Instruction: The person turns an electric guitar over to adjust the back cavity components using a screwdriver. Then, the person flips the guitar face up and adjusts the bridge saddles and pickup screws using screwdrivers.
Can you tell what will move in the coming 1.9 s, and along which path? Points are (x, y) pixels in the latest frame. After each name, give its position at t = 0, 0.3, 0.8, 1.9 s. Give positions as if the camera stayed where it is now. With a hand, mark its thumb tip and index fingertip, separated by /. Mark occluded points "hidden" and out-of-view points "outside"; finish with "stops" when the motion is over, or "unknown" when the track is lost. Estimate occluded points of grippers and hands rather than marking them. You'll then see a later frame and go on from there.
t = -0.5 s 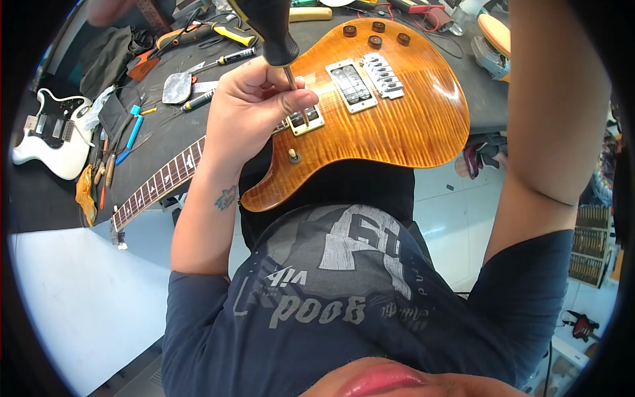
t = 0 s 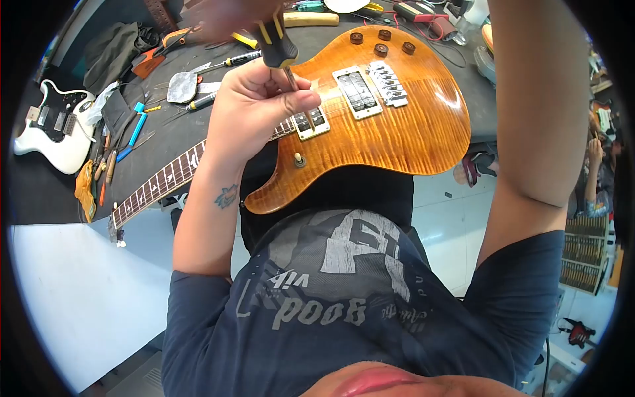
black and yellow screwdriver: (277, 45) (269, 44) (232, 20) (225, 39)
left hand: (311, 98)/(302, 91) (306, 101)/(304, 89) (264, 60)/(265, 64) (227, 19)/(235, 37)
right hand: outside outside (338, 103)/(334, 91) (334, 137)/(327, 125)

